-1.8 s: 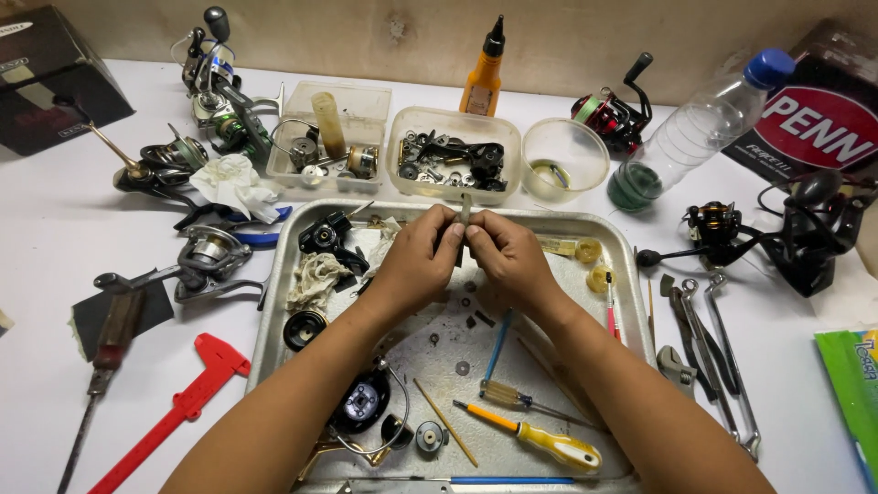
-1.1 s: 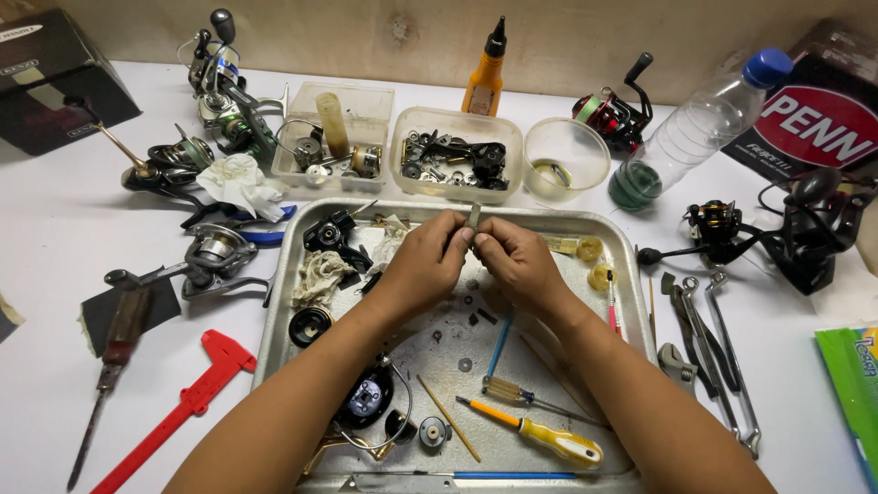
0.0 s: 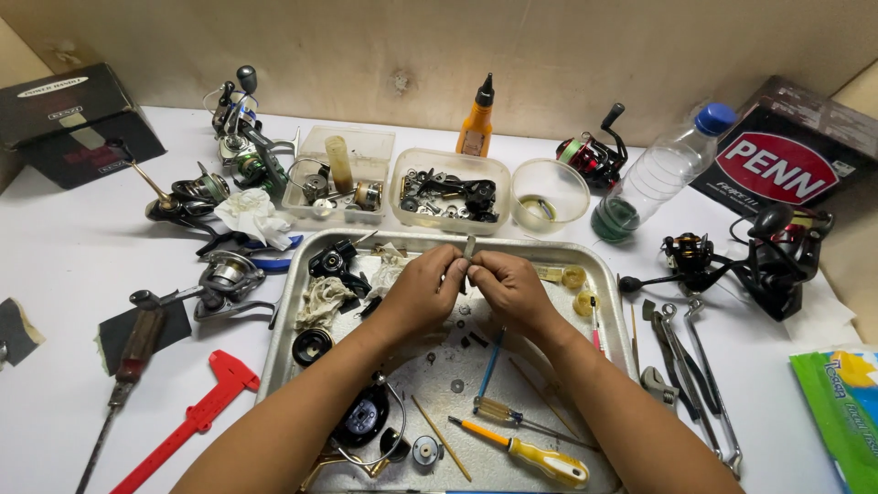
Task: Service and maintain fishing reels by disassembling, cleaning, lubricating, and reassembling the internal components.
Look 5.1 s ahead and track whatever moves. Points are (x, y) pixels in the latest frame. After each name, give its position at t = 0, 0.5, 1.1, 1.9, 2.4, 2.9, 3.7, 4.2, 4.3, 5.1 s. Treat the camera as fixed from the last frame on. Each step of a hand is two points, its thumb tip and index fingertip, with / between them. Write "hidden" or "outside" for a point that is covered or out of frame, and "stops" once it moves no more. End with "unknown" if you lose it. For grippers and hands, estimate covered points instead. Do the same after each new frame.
right hand: (472, 264)/(471, 280) (473, 262)/(472, 279) (473, 263)/(476, 282) (472, 261)/(470, 275) (472, 261)/(468, 276) (477, 264)/(479, 282) (471, 255)/(466, 260) (471, 260)/(464, 269) (472, 259)/(463, 270) (471, 266)/(472, 281)

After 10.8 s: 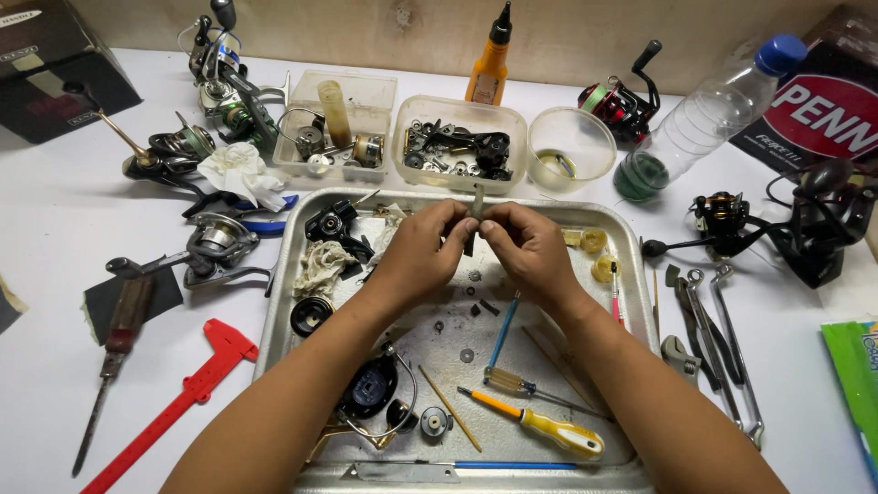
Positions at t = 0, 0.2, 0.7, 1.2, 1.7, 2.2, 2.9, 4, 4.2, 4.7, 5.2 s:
narrow sandpaper strip: (475, 218) (463, 212) (484, 266) stops
small round metal reel part: hidden (477, 219) (490, 213) (508, 186) (512, 132) (526, 131) (548, 121) (574, 120) (573, 117) (572, 115) (567, 112)
short dark blue brush: (564, 165) (564, 165) (564, 165) (564, 165) (564, 165) (576, 157) (572, 158) (617, 113) (626, 111) (582, 152) (600, 139)
left hand: (474, 223)/(471, 226) (464, 215)/(464, 222) (469, 226)/(458, 226) (501, 191)/(509, 173) (514, 141)/(518, 126) (527, 144)/(531, 127) (547, 132)/(553, 108) (572, 133)/(580, 111) (572, 124)/(578, 106) (575, 117)/(578, 108) (562, 123)/(573, 101)
right hand: (485, 221)/(478, 226) (485, 221)/(482, 220) (491, 216)/(492, 197) (513, 193)/(518, 139) (577, 181)/(572, 164) (588, 138)/(582, 135) (577, 152)/(575, 143) (640, 96)/(636, 97) (656, 95)/(652, 95) (593, 142)/(591, 133) (617, 130)/(614, 122)

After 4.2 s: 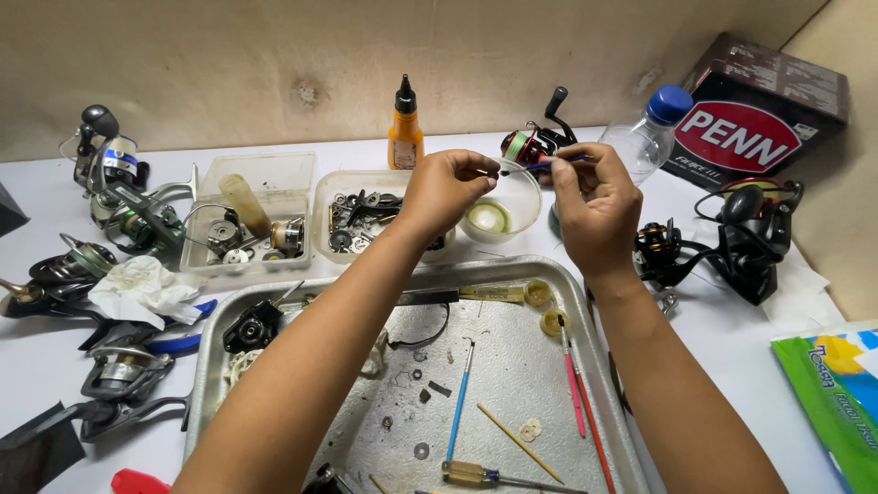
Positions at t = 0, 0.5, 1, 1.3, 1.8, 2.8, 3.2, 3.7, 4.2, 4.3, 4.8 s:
small round metal reel part: (492, 174) (491, 173) (485, 171) (488, 176) (492, 184) (491, 187) (489, 188) (491, 190) (483, 198) (478, 196) (473, 200)
short dark blue brush: (540, 166) (511, 202) (524, 190) (529, 171) (545, 162) (548, 163) (533, 164) (538, 166) (528, 179) (513, 198) (537, 167)
left hand: (492, 182)/(495, 163) (493, 176)/(495, 165) (481, 183)/(489, 159) (485, 185)/(492, 165) (489, 193)/(495, 169) (486, 198)/(492, 170) (485, 201)/(490, 171) (488, 203)/(494, 172) (477, 206)/(491, 179) (476, 202)/(490, 177) (469, 199)/(488, 176)
right hand: (560, 159)/(556, 157) (515, 198)/(512, 189) (534, 187)/(530, 180) (545, 171)/(542, 167) (561, 162)/(559, 157) (564, 161)/(562, 156) (551, 160)/(549, 156) (556, 164)/(553, 160) (541, 177)/(538, 171) (523, 191)/(521, 183) (557, 167)/(551, 160)

